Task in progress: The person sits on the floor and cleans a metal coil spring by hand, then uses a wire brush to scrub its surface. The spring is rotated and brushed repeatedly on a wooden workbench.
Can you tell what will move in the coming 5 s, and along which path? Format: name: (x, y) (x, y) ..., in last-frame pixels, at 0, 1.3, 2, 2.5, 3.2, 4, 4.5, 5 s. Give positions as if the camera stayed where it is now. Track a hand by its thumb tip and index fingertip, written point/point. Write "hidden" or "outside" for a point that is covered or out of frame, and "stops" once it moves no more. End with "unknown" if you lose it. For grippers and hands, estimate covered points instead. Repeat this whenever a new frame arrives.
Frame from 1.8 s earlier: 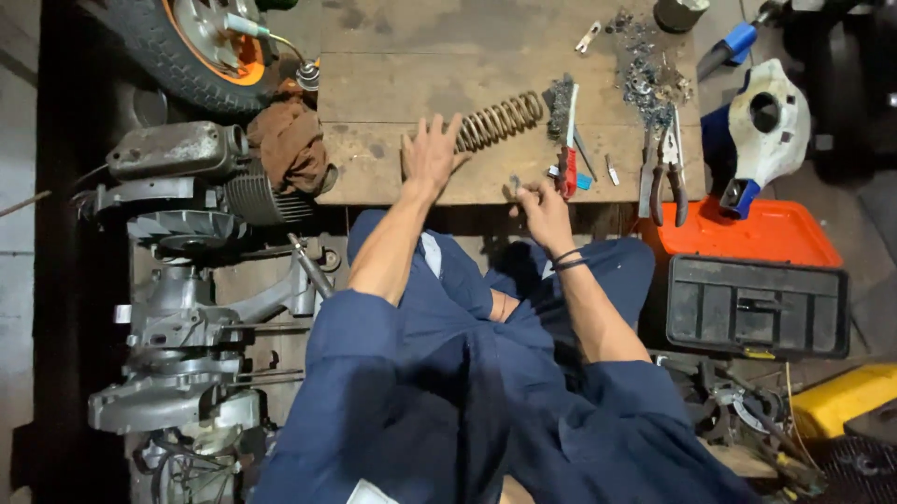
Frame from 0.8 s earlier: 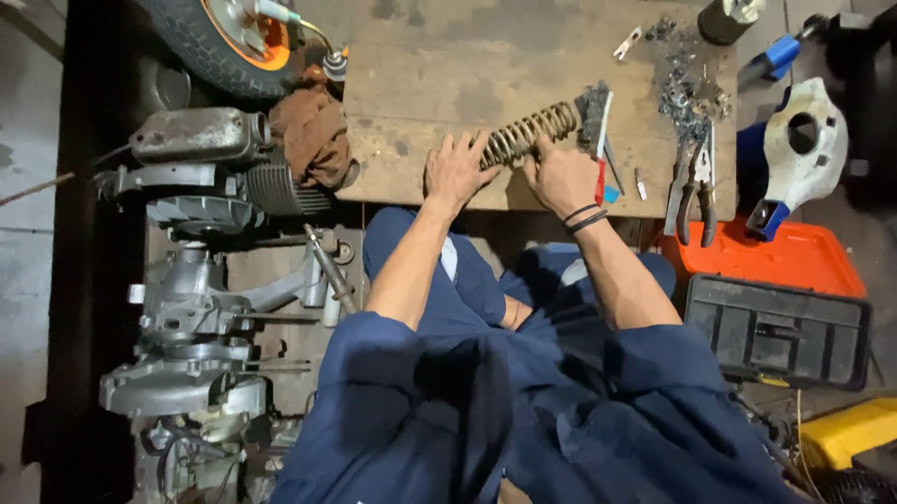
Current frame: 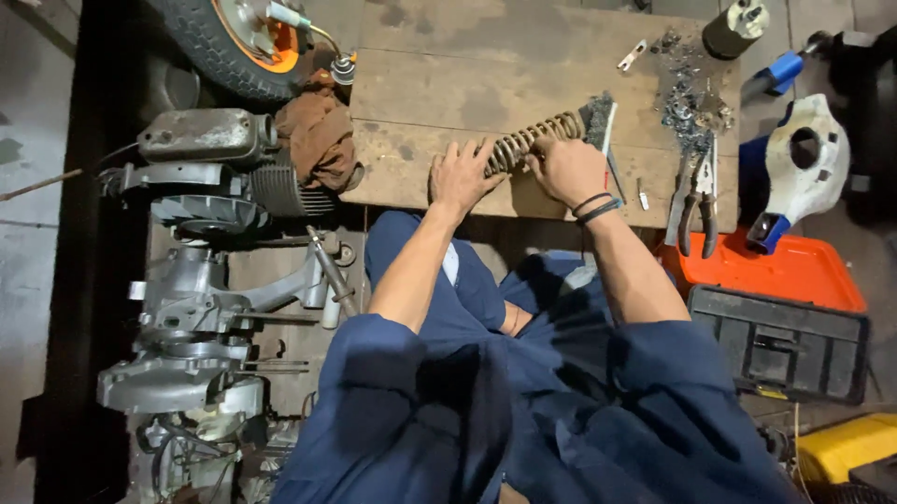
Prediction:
small metal scraper blade: hidden hidden hidden hidden hidden (513, 172) (534, 174) (539, 166)
left hand: (505, 177)/(488, 141) (505, 172)/(487, 142) (501, 172)/(486, 141) (501, 171)/(487, 141) (502, 169)/(485, 140) (501, 171)/(487, 140) (504, 172)/(487, 141) (512, 157)/(508, 127)
right hand: (532, 159)/(541, 156) (516, 160)/(528, 154) (520, 150)/(530, 143) (510, 155)/(525, 149) (509, 155)/(522, 150) (518, 176)/(531, 172) (539, 179)/(541, 176) (543, 174)/(548, 168)

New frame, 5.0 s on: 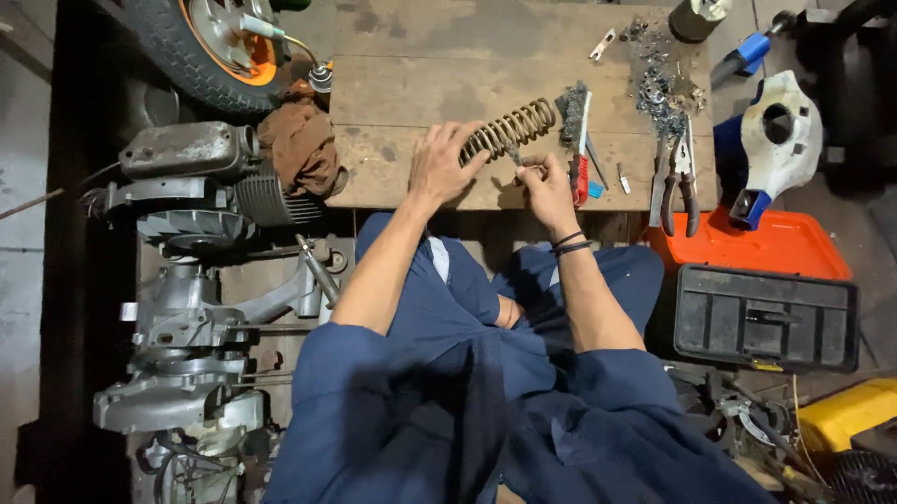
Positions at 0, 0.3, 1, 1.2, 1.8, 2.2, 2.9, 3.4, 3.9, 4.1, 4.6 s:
small metal scraper blade: (517, 161) (513, 167) (513, 170) (511, 171) (520, 164) (514, 162) (518, 158) (528, 188) (533, 198) stops
left hand: (489, 153)/(483, 124) (512, 167)/(506, 143) (507, 163)/(504, 153) (506, 164)/(503, 155) (517, 177)/(513, 159) (512, 164)/(508, 162) (515, 166)/(507, 158) (480, 165)/(474, 159) (528, 210)/(530, 200) (525, 212)/(530, 200) (514, 218)/(522, 199)
right hand: (522, 168)/(526, 162) (515, 172)/(519, 162) (513, 181)/(517, 172) (513, 180)/(517, 172) (527, 167)/(523, 172) (520, 169)/(520, 171) (528, 156)/(525, 160) (532, 194)/(534, 188) (535, 211)/(536, 204) (536, 209)/(538, 206) (535, 200)/(535, 200)

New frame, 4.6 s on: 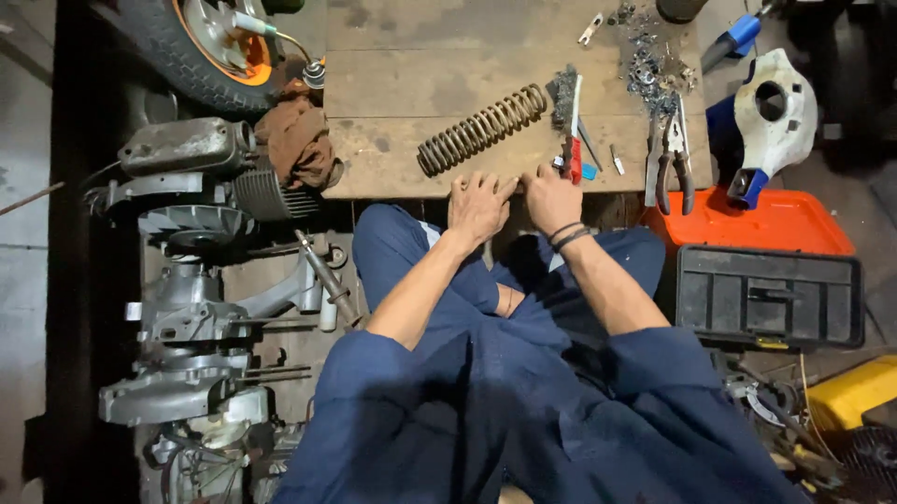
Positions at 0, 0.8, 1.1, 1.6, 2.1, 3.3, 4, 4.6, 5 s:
left hand: (507, 203)/(514, 183) (480, 148)/(477, 136) (468, 148)/(457, 121) (462, 158)/(453, 125) (659, 426)/(687, 409) (671, 501)/(729, 463) (473, 163)/(456, 127) stops
right hand: (527, 185)/(528, 186) (549, 30)/(553, 34) (522, 69)/(529, 76) (503, 135)/(509, 138) (533, 97)/(542, 102) (609, 50)/(615, 52) (504, 137)/(507, 136) (486, 132)/(494, 136) (493, 144)/(503, 152)

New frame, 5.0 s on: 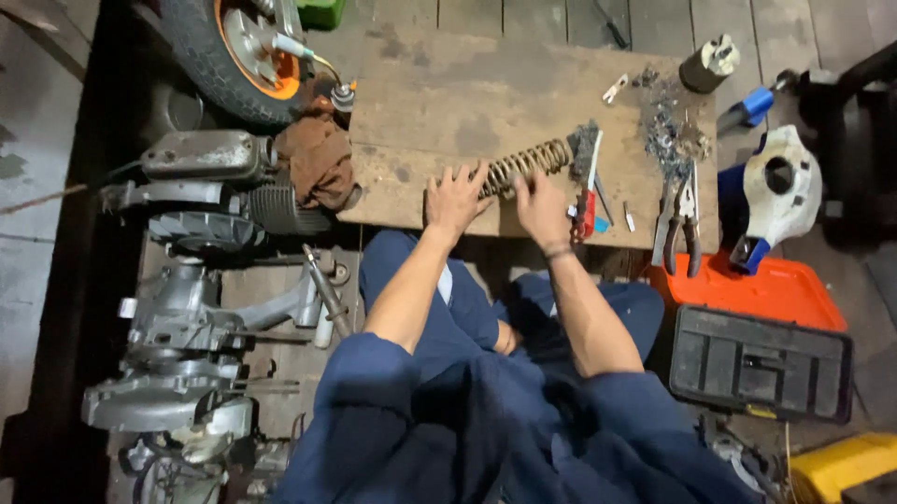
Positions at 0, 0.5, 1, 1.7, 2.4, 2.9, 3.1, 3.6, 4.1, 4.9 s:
right hand: (514, 179)/(521, 187) (506, 175)/(512, 177) (506, 185)/(514, 192) (503, 169)/(511, 177) (504, 164)/(510, 172) (505, 179)/(513, 187) (507, 163)/(517, 173) (501, 170)/(508, 174) (511, 188)/(521, 191) (521, 196)/(526, 200)

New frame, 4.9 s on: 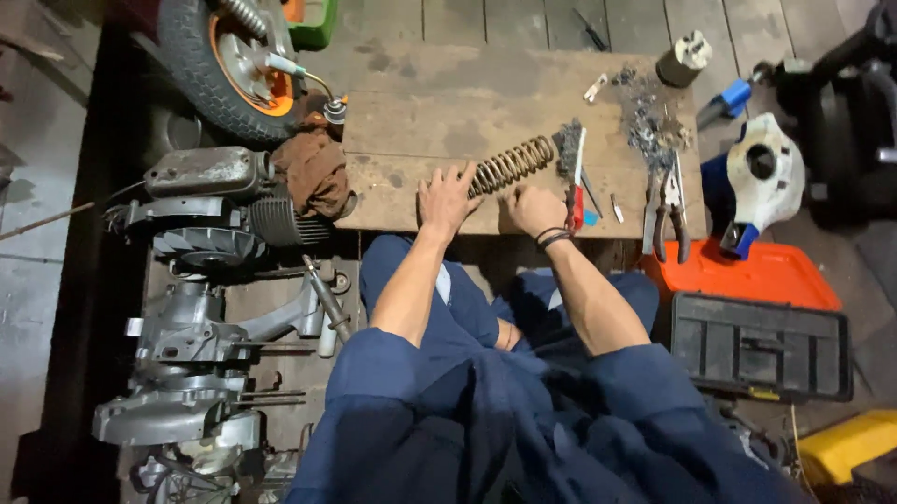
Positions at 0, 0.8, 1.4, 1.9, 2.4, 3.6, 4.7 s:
right hand: (512, 195)/(517, 199) (510, 188)/(517, 192) (497, 176)/(505, 182) (500, 165)/(510, 165) (500, 175)/(514, 177) (506, 178)/(519, 184) (495, 169)/(509, 174)

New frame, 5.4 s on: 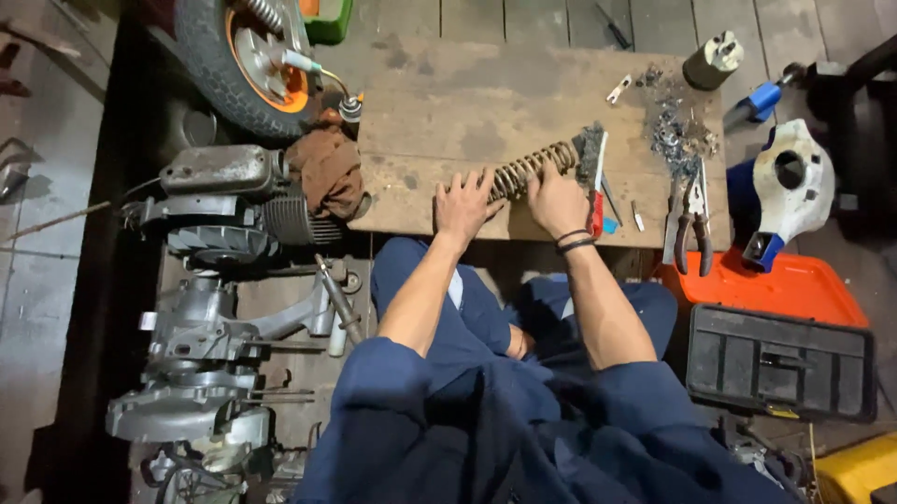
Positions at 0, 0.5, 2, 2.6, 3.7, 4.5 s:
right hand: (530, 178)/(543, 180) (520, 163)/(531, 168) (527, 187)/(540, 189) (513, 166)/(524, 168) (528, 200)/(540, 202) (527, 192)/(536, 197)

